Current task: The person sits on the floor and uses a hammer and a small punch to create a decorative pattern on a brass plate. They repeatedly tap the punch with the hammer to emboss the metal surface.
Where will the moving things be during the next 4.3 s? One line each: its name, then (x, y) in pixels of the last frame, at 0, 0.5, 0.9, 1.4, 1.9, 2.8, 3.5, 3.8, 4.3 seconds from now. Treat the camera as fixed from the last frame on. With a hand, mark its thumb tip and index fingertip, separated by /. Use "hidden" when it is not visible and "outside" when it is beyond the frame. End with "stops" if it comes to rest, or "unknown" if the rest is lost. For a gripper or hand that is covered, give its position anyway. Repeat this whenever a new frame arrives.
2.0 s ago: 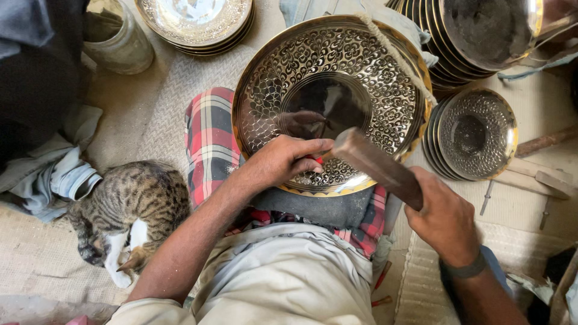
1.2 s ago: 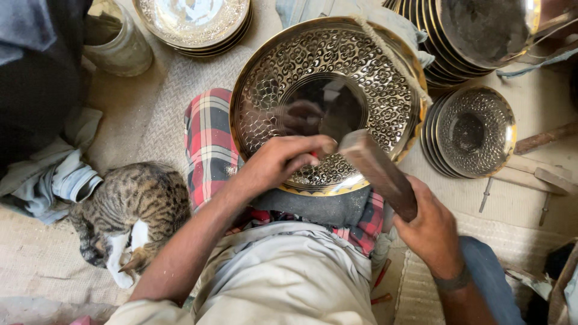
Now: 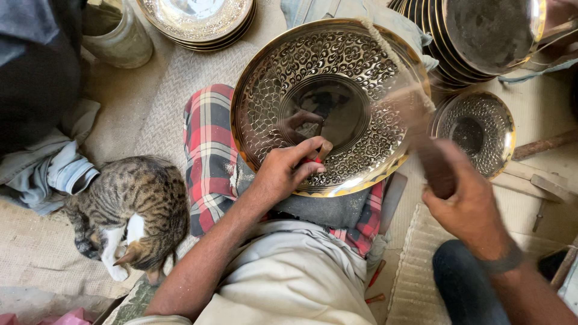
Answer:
wooden mallet stick: (424, 144) (406, 153) (436, 147) (388, 168) (403, 167) (403, 199) (386, 200) (431, 201) (389, 211)
small punch with red band: (320, 155) (321, 155) (323, 156) (324, 159) (323, 158) (336, 175) stops
left hand: (322, 170)/(323, 142) (322, 171)/(325, 140) (323, 171)/(327, 142) (325, 171)/(331, 142) (324, 172)/(331, 145) (325, 180)/(349, 163) (324, 183)/(352, 167) stops
right hand: (423, 189)/(435, 139) (426, 194)/(433, 145) (423, 194)/(449, 145) (423, 207)/(423, 162) (419, 214)/(430, 167) (392, 228)/(410, 202) (387, 237)/(401, 212) (388, 230)/(413, 211) (382, 239)/(403, 216)

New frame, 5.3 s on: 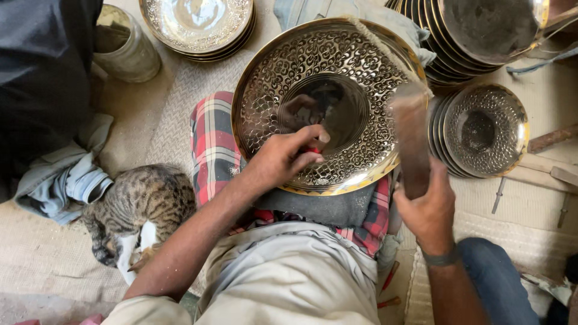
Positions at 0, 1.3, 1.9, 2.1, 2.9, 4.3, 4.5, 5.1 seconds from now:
wooden mallet stick: (413, 144) (403, 150) (385, 149) (413, 155) (394, 164) (396, 175) (366, 168) (377, 132)
small punch with red band: (318, 144) (323, 147) (323, 149) (324, 149) (325, 151) (305, 151) stops
left hand: (319, 159)/(323, 136) (325, 162)/(331, 135) (324, 163)/(333, 132) (323, 164)/(335, 137) (323, 164)/(334, 135) (311, 160)/(306, 139) (306, 164)/(299, 143) (307, 163)/(301, 143)
right hand: (400, 181)/(425, 155) (412, 188)/(429, 149) (414, 192)/(422, 152) (412, 186)/(424, 152) (417, 201)/(426, 170) (387, 210)/(410, 178) (394, 207)/(397, 163) (407, 183)/(408, 129)

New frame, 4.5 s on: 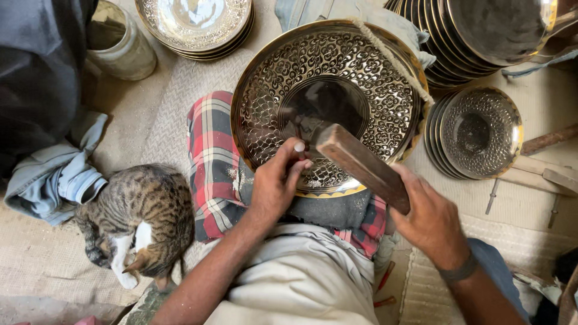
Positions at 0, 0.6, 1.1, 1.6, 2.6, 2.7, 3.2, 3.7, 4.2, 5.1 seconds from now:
wooden mallet stick: (366, 168) (379, 132) (373, 146) (377, 155) (369, 136) (368, 147) (385, 159) (370, 142) (382, 134) (390, 123)
right hand: (393, 208)/(397, 164) (408, 185)/(411, 131) (407, 189)/(406, 135) (417, 187)/(409, 138) (406, 182)/(401, 128) (418, 184)/(406, 134) (418, 179)/(399, 133) (411, 189)/(406, 136) (411, 185)/(411, 133) (409, 180)/(415, 127)

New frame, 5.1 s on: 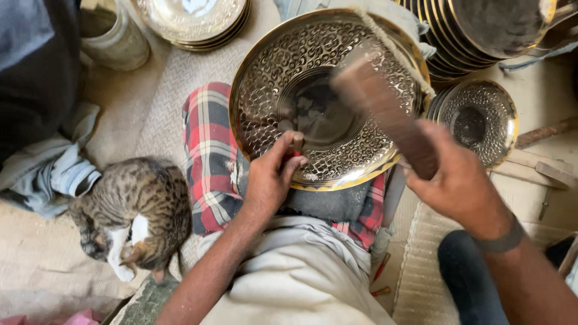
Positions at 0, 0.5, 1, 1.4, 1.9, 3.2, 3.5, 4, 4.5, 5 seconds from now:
wooden mallet stick: (388, 117) (366, 127) (361, 131) (377, 150) (374, 143) (372, 120) (408, 105) (362, 154) (422, 190) (396, 180)
small punch with red band: (297, 147) (296, 147) (298, 151) (298, 153) (298, 152) (298, 148) (300, 151) (299, 154) (267, 145) (292, 163)
large embossed brass plate: (327, 99) (327, 99) (327, 99) (327, 99) (327, 99) (327, 99) (327, 99) (327, 99) (344, 102) (334, 122)
left hand: (303, 161)/(295, 134) (303, 161)/(293, 135) (304, 161)/(296, 134) (304, 161)/(297, 133) (303, 159)/(294, 131) (304, 162)/(295, 134) (306, 165)/(296, 139) (303, 165)/(295, 137) (276, 159)/(270, 133) (300, 177)/(293, 148)
right hand: (407, 175)/(413, 122) (403, 172)/(403, 118) (403, 172)/(395, 119) (416, 173)/(394, 131) (408, 171)/(399, 127) (399, 170)/(401, 117) (404, 167)/(414, 116) (397, 193)/(393, 139) (361, 207)/(380, 190) (357, 198)/(375, 187)

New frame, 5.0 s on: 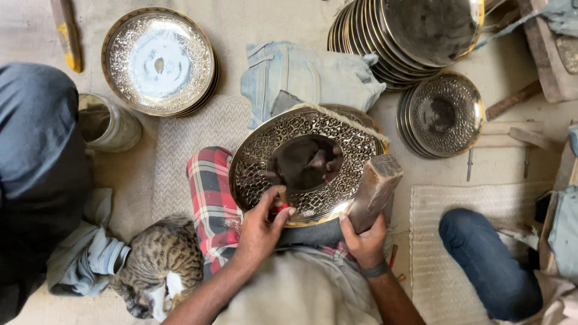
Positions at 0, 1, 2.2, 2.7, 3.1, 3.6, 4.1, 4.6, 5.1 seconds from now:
wooden mallet stick: (373, 194) (338, 179) (322, 155) (320, 163) (333, 173) (324, 155) (318, 162) (347, 124) (321, 162)
small punch with red band: (283, 200) (279, 193) (280, 186) (279, 186) (282, 190) (281, 186) stops
large embossed brass plate: (308, 164) (305, 148) stops
left hand: (291, 210)/(281, 187) (287, 196)/(277, 181) (289, 195)/(276, 176) (286, 194)/(275, 174) (290, 196)/(279, 183) (288, 196)/(275, 177) (288, 195)/(277, 174) stops
right hand: (343, 215)/(357, 203) (366, 193)/(345, 153) (355, 189)/(340, 148) (360, 187)/(341, 150) (358, 187)/(344, 143) (360, 192)/(343, 153) (363, 192)/(342, 153) (355, 178)/(353, 135) (360, 191)/(349, 149)

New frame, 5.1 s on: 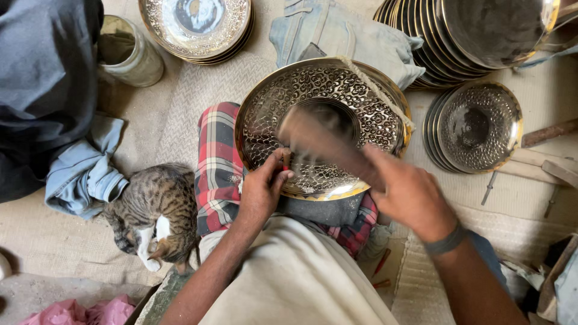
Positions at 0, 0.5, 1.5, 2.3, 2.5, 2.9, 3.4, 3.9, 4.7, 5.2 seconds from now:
wooden mallet stick: (334, 149) (415, 134) (336, 150) (347, 159) (362, 171) (344, 155) (341, 151) (371, 110) (344, 142) (360, 128)
small punch with red band: (286, 162) (272, 157) (293, 164) (295, 166) (295, 170) (294, 166) stops
left hand: (291, 175)/(283, 149) (281, 168)/(274, 145) (301, 176)/(289, 154) (302, 178)/(292, 155) (303, 178)/(292, 158) (301, 178)/(292, 154) stops
right hand: (370, 189)/(367, 141) (380, 170)/(412, 147) (379, 181)/(361, 135) (384, 187)/(371, 137) (389, 191)/(372, 142) (394, 191)/(372, 144) (383, 192)/(370, 146) (380, 169)/(387, 120) (385, 182)/(374, 137) (386, 183)/(379, 136)

